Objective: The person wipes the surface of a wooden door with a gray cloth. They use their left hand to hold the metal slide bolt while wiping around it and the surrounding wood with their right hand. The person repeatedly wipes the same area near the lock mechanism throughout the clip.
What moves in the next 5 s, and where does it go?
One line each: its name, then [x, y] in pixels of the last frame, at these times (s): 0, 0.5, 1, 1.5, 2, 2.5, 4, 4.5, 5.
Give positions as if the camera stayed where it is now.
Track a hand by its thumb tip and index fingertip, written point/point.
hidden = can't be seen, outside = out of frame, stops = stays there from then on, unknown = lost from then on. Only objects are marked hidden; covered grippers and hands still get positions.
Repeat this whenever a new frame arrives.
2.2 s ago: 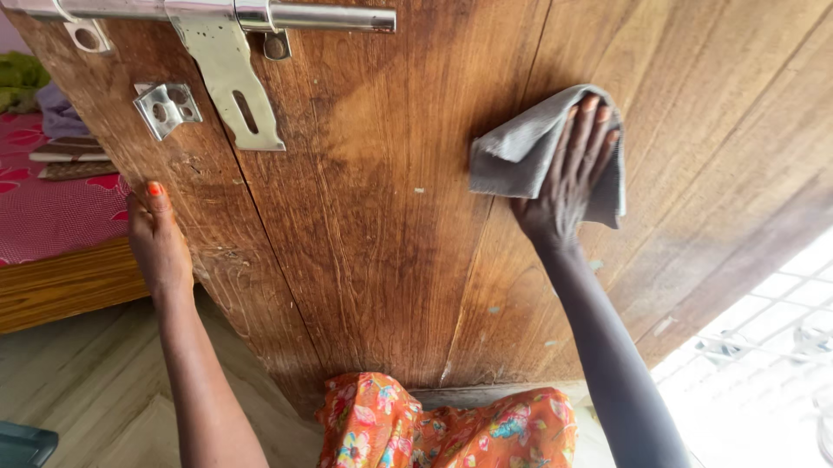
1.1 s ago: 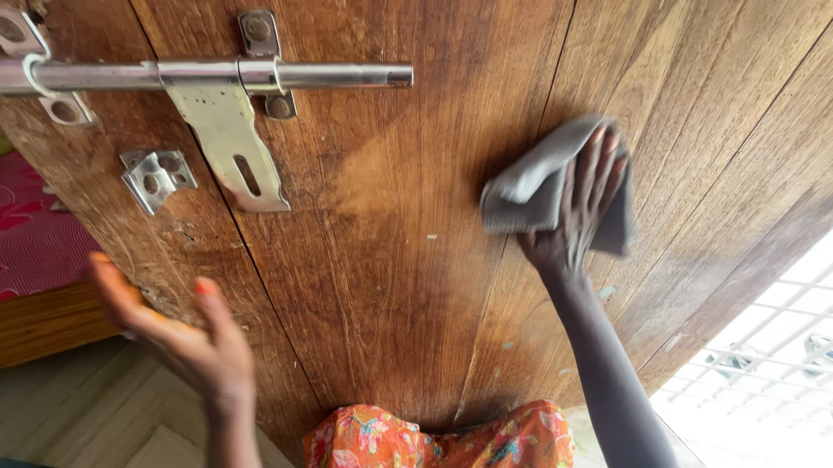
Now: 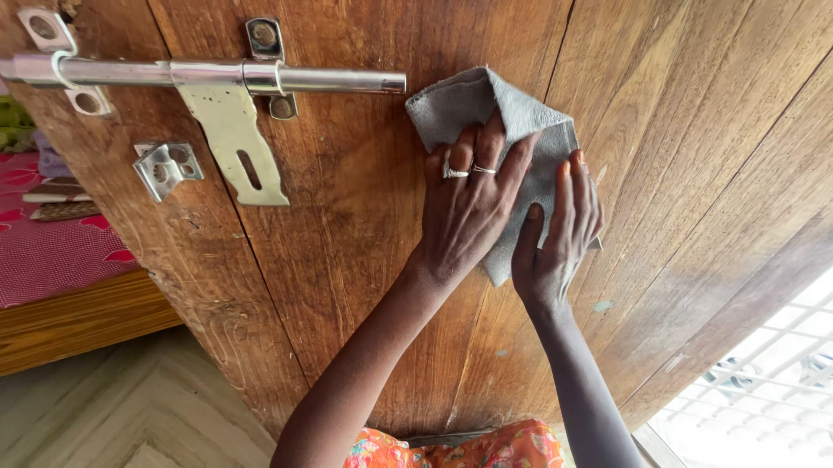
gray cloth: [510, 156] [494, 177] [489, 184] [492, 220] [483, 222] [486, 194] [444, 231] [476, 202] [508, 58]
left hand: [518, 166]/[533, 125] [519, 156]/[541, 131] [525, 181]/[520, 163] [516, 193]/[502, 180] [383, 154]/[378, 145] [415, 173]/[391, 147] [421, 249]/[387, 221] [390, 129]/[360, 78] [326, 121]/[281, 54]
right hand: [541, 201]/[571, 164] [556, 144]/[565, 133] [554, 182]/[552, 167] [535, 198]/[548, 177] [610, 173]/[595, 153] [543, 180]/[586, 141] [452, 272]/[471, 220] [447, 182]/[467, 138] [481, 65]/[475, 41]

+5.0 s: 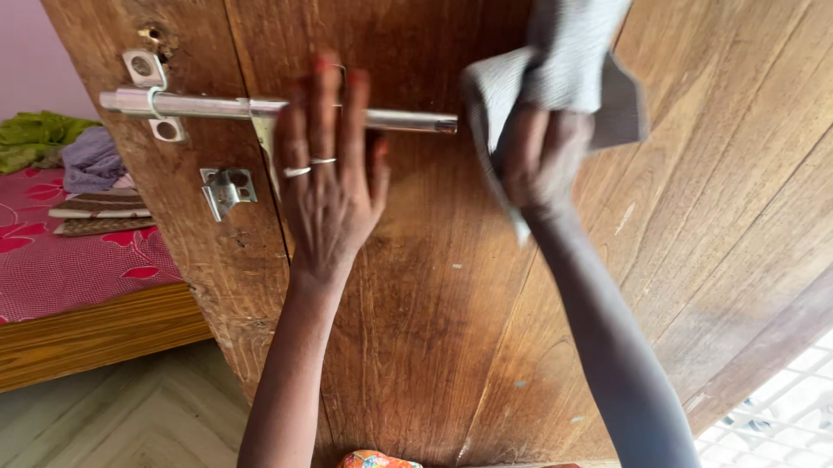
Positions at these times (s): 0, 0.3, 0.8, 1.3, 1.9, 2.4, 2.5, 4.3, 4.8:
gray cloth: [553, 97] [330, 153] [269, 142] [358, 122] [717, 120] [501, 214] [521, 253] hidden [544, 280]
left hand: [379, 145]/[350, 85] [351, 204]/[299, 178] [356, 227]/[269, 204] [352, 226]/[278, 189] [412, 151]/[396, 100] [416, 141]/[390, 110] [417, 143]/[390, 114] [421, 150]/[395, 111] [411, 157]/[399, 107]
right hand: [528, 102]/[523, 81] [322, 198]/[266, 163] [267, 187]/[205, 149] [344, 149]/[318, 108] [721, 88]/[794, 70] [451, 237]/[476, 182] [473, 270]/[484, 219] unknown

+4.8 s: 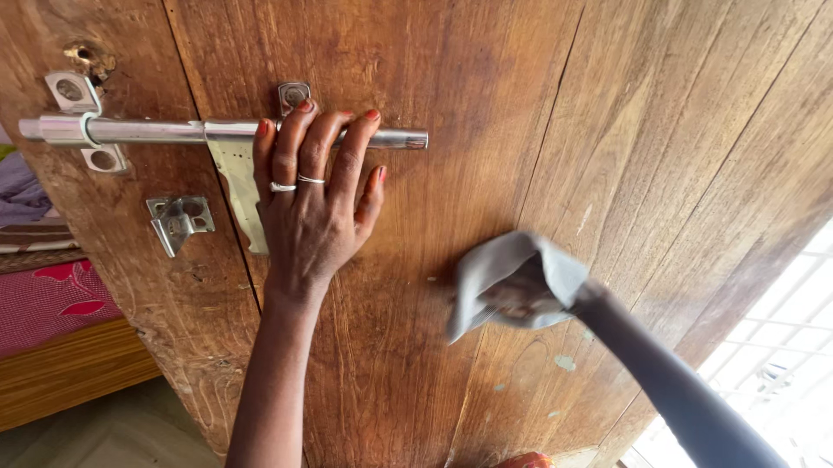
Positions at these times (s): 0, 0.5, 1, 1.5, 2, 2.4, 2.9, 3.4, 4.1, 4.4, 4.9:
gray cloth: [515, 279] [557, 157] [527, 165] [667, 174] [453, 321] [639, 187] [427, 289] [602, 257] [541, 163] [669, 164] [413, 319]
left hand: [383, 167]/[369, 117] [384, 169]/[365, 115] [382, 171]/[364, 120] [388, 176]/[365, 121] [385, 178]/[362, 117] [382, 173]/[365, 115] [381, 169]/[361, 124] [385, 169]/[364, 117] [378, 162]/[361, 110] [375, 160]/[356, 106] [360, 162]/[357, 116]
right hand: [501, 324]/[473, 289] [458, 183]/[483, 130] [507, 172]/[509, 151] [649, 167]/[690, 154] [452, 362]/[430, 324] [542, 166]/[567, 125] [413, 301]/[392, 268] [571, 253]/[606, 235] [496, 174]/[536, 140] [600, 149]/[638, 133] [410, 329]/[376, 316]

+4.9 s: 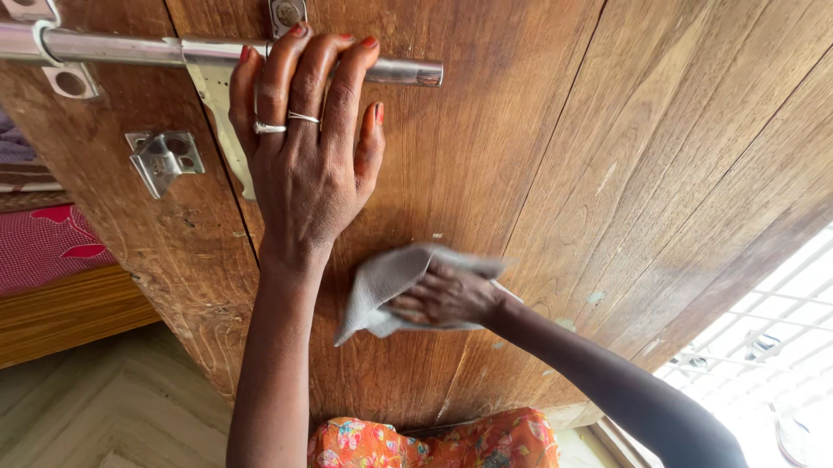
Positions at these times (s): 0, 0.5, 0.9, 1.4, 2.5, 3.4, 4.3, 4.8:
gray cloth: [416, 286] [658, 94] [539, 94] [622, 236] [460, 241] [628, 103] [607, 221] [432, 298]
left hand: [366, 113]/[363, 55] [370, 110]/[357, 57] [381, 108]/[363, 66] [384, 107]/[363, 69] [363, 103]/[366, 62] [424, 131]/[383, 57] [428, 127]/[382, 57] [411, 118]/[378, 66]
right hand: [413, 297]/[379, 282] [593, 79]/[647, 39] [489, 118]/[515, 61] [556, 237]/[591, 215] [489, 203]/[452, 211] [566, 99]/[612, 51] [561, 204]/[592, 180] [431, 315]/[405, 286]

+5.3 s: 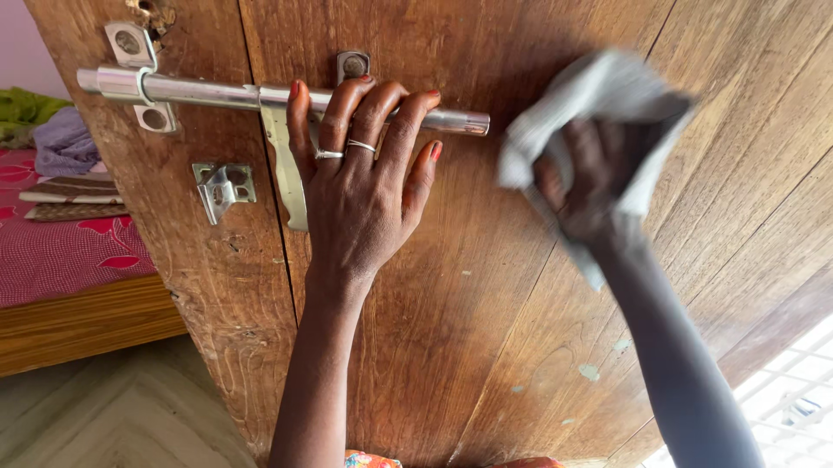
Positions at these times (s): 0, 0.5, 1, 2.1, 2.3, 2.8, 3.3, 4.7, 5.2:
gray cloth: [596, 146] [588, 317] [635, 228] [587, 176] [482, 281] [667, 233] [508, 201] [574, 315] [614, 212]
right hand: [582, 136]/[600, 104] [544, 292]/[571, 260] [589, 235]/[617, 206] [551, 201]/[577, 167] [447, 326]/[444, 286] [620, 211]/[646, 178] [521, 192]/[508, 191] [580, 304]/[609, 276] [552, 243]/[576, 195]

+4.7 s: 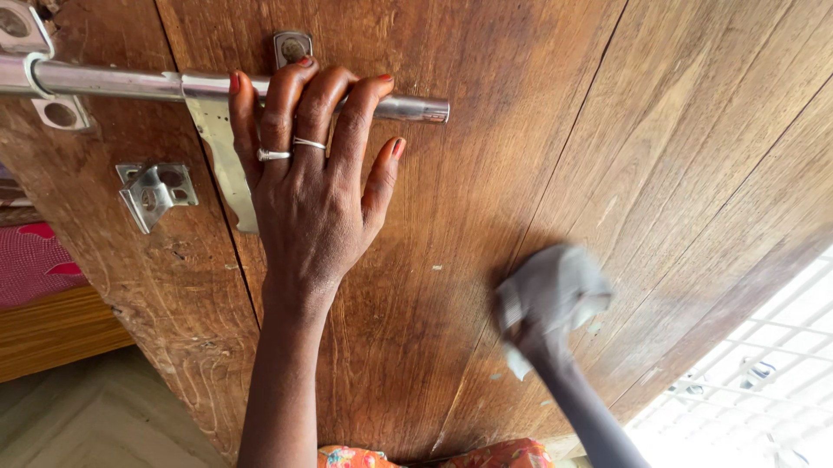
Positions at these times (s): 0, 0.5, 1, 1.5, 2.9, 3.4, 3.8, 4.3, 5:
gray cloth: [552, 299] [586, 195] [473, 197] [527, 74] [486, 202] [608, 149] [540, 291] [490, 201] [495, 251]
left hand: [400, 144]/[376, 91] [396, 139]/[373, 86] [412, 148]/[373, 85] [425, 151]/[371, 78] [412, 146]/[373, 84] [404, 142]/[367, 81] [404, 142]/[375, 69] [517, 247]/[460, 174] [513, 272]/[499, 208]
right hand: [557, 288]/[583, 259] [527, 229]/[548, 179] [433, 239]/[430, 192] [510, 70]/[531, 9] [446, 255]/[450, 201] [550, 171]/[590, 130] [502, 292]/[532, 267] [487, 236]/[499, 187] [656, 114]/[709, 56]

